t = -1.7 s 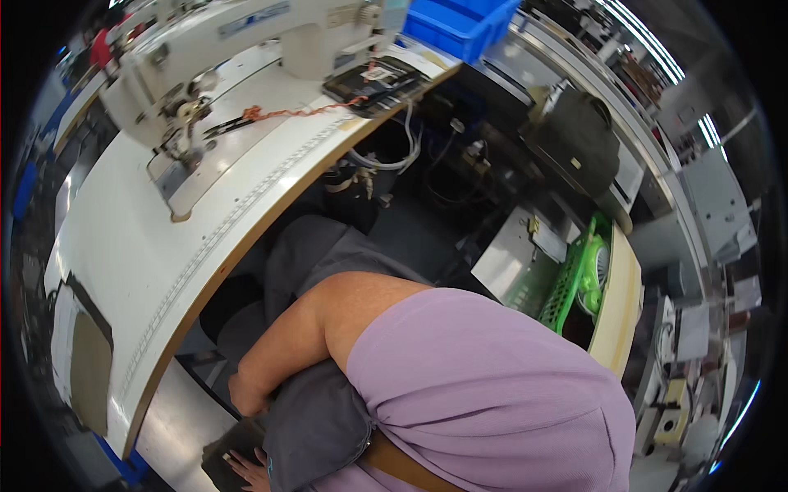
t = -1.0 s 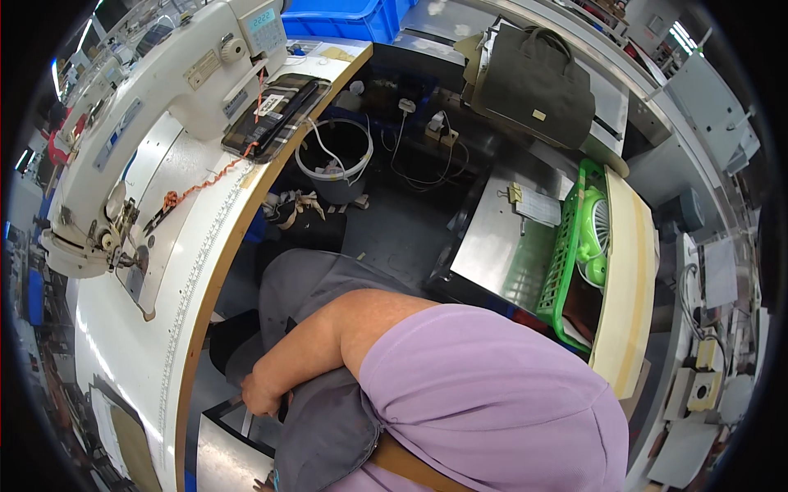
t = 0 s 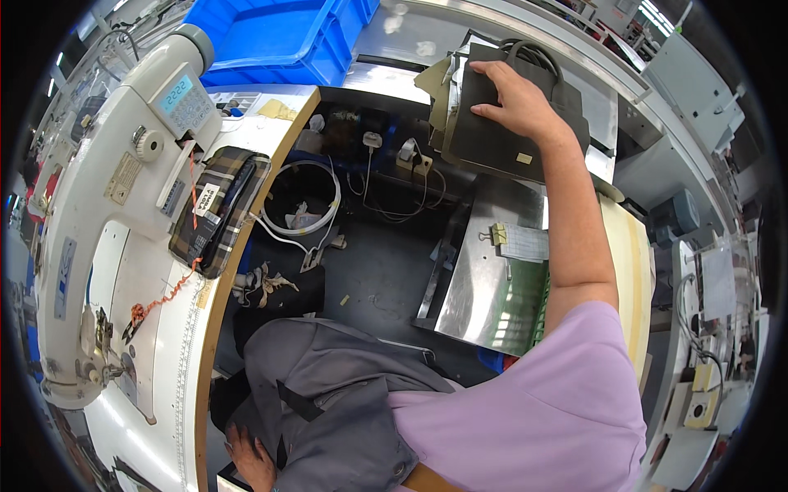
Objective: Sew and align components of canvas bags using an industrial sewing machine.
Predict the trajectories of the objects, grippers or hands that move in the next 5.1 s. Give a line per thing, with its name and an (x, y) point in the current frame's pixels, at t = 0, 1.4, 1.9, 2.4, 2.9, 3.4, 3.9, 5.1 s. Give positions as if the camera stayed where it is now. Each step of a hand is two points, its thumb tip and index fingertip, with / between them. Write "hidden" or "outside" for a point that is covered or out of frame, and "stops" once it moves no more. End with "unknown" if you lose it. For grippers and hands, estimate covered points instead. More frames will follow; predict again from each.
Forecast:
dark green canvas bag panel with handle: (133, 480) (133, 480) (133, 480) (133, 480) (133, 480) outside hidden (137, 487)
stack of dark green canvas bag panels: outside outside outside outside outside outside hidden (152, 465)
left hand: (253, 440)/(240, 428) (259, 429)/(247, 420) (259, 427)/(248, 418) (259, 426)/(249, 414) (268, 430)/(254, 418) outside unknown
right hand: (480, 106)/(476, 69) (549, 84)/(540, 79) (578, 96)/(562, 81) (502, 62)/(502, 67) (293, 256)/(307, 245) (226, 428)/(219, 428) (208, 442)/(206, 441) outside/(137, 488)

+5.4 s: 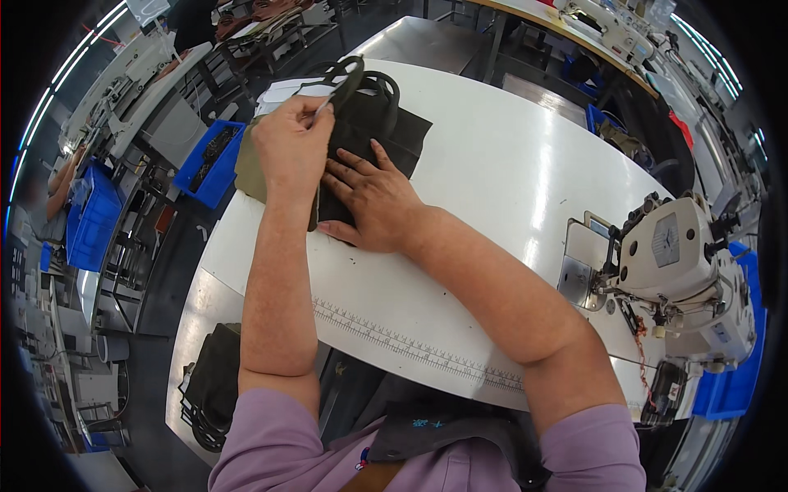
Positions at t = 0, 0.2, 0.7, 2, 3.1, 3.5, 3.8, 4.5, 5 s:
dark green canvas bag panel with handle: (325, 138) (304, 119) (392, 215) (482, 328) (482, 330) (483, 327) (482, 327) (489, 336) (499, 300)
stack of dark green canvas bag panels: (348, 157) (349, 149) (296, 127) stops
thread snips with orange cord: (629, 316) (629, 316) (629, 316) (615, 288) (583, 331) (583, 330) (585, 329) (580, 327) (596, 310)
left hand: (329, 105)/(326, 104) (283, 87)/(279, 83) (284, 187)/(300, 164) (558, 330)/(558, 310) (551, 322)/(553, 314) (554, 318)/(552, 309) (555, 316)/(556, 305) (552, 348)/(559, 322) (568, 309)/(572, 281)
right hand: (326, 225)/(331, 172) (322, 219)/(326, 167) (468, 197)/(422, 188) (613, 293)/(618, 281) (577, 334)/(579, 323) (579, 330)/(582, 323) (581, 331)/(584, 324) (578, 329)/(581, 320) (592, 315)/(597, 302)

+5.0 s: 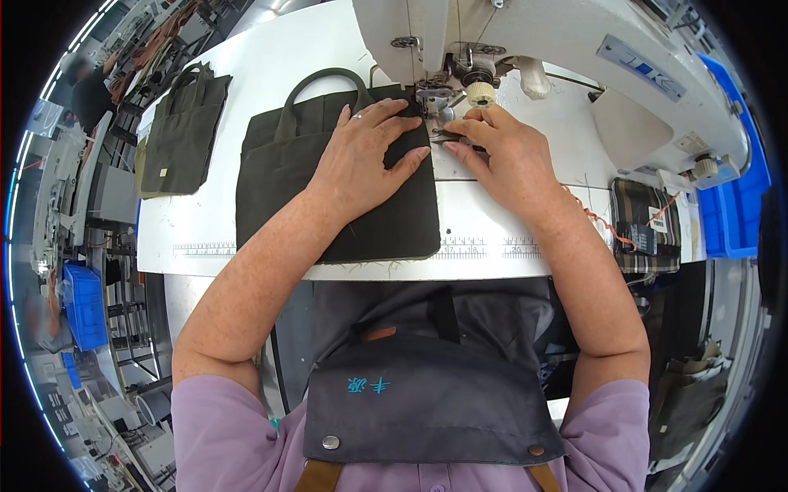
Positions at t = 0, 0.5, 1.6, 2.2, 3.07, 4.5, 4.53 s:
dark green canvas bag panel with handle: (339, 178) (338, 170) (342, 166) (339, 161) stops
thread snips with orange cord: (453, 138) (460, 156) (492, 125) (516, 99) (460, 121) (455, 131) (454, 131)
left hand: (419, 153)/(412, 123) (422, 147)/(416, 116) (424, 145)/(417, 112) (422, 141)/(414, 109) (404, 125)/(400, 99) (395, 152)/(384, 155) (397, 152)/(385, 156)
right hand: (452, 146)/(454, 129) (463, 162)/(444, 127) (473, 134)/(467, 114) (490, 74)/(486, 90) (443, 124)/(458, 112) (446, 133)/(448, 125) (445, 134)/(447, 126)

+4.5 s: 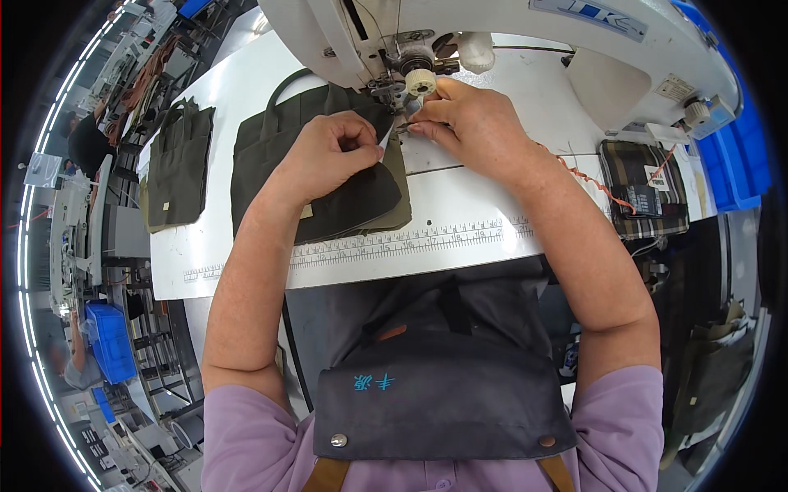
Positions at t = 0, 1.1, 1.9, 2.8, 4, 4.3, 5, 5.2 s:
dark green canvas bag panel with handle: (318, 166) (316, 169) (317, 169) (305, 144) (316, 142) (311, 152) (311, 145) (314, 144)
thread snips with orange cord: (425, 123) (420, 130) (428, 156) (451, 114) stops
left hand: (373, 153)/(363, 160) (376, 162)/(370, 163) (390, 185)/(397, 148) (385, 165)/(387, 121) (383, 173)/(389, 163) (382, 178)/(387, 167) (383, 183)/(386, 170) (385, 185)/(387, 170)
right hand: (416, 128)/(419, 120) (419, 140)/(419, 128) (434, 157)/(415, 138) (480, 169)/(488, 134) (543, 212)/(550, 189) (481, 153)/(479, 120) (426, 172)/(424, 157) (426, 175)/(422, 161)

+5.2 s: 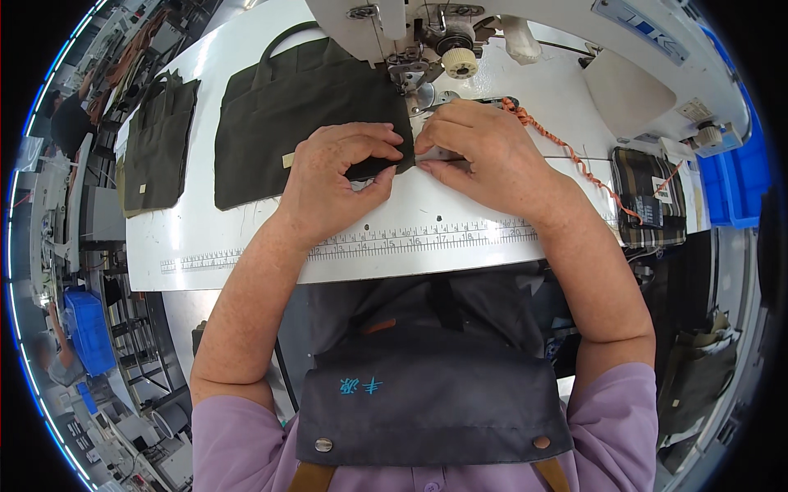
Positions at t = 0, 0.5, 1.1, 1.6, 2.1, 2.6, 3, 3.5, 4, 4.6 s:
dark green canvas bag panel with handle: (310, 123) (306, 124) (309, 124) (307, 123) (305, 122) (303, 123) (299, 124) (302, 117) (294, 86) (294, 89)
left hand: (387, 172)/(391, 157) (380, 159)/(384, 149) (388, 174)/(398, 164) (391, 167)/(396, 156) (388, 169)/(390, 157) (379, 166)/(393, 155) (363, 162)/(391, 147) (361, 166)/(403, 153) (354, 113)/(396, 99) (353, 116)/(393, 97)
right hand: (433, 165)/(431, 150) (431, 163)/(419, 159) (445, 166)/(433, 164) (434, 162)/(429, 147) (432, 162)/(423, 145) (420, 154)/(416, 142) (421, 156)/(421, 148) (438, 162)/(425, 149) (429, 145)/(423, 113) (430, 143)/(425, 115)

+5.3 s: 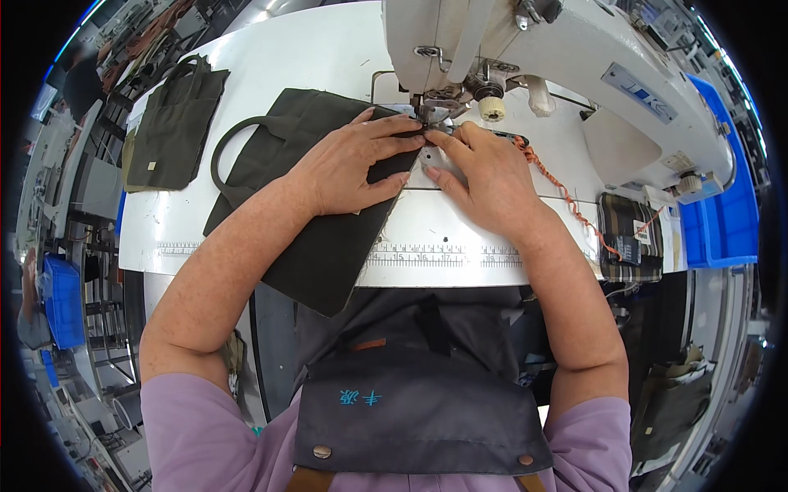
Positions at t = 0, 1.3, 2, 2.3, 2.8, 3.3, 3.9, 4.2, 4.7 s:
dark green canvas bag panel with handle: (318, 194) (330, 209) (339, 222) (343, 220) (342, 221) (342, 220) (346, 218) (343, 218) (342, 210)
left hand: (398, 177)/(420, 139) (420, 170)/(422, 127) (387, 310)/(394, 290) (381, 302)/(386, 294) (387, 321)/(401, 301) (384, 310)/(399, 296) (321, 283)/(355, 258) (331, 313)/(369, 284) (410, 267)/(430, 220)
right hand: (433, 172)/(438, 139) (459, 187)/(462, 178) (398, 313)/(396, 312) (392, 311)/(391, 323) (397, 319)/(392, 328) (426, 313)/(430, 300) (427, 311)/(423, 305) (426, 309)/(421, 303) (437, 307)/(430, 297)

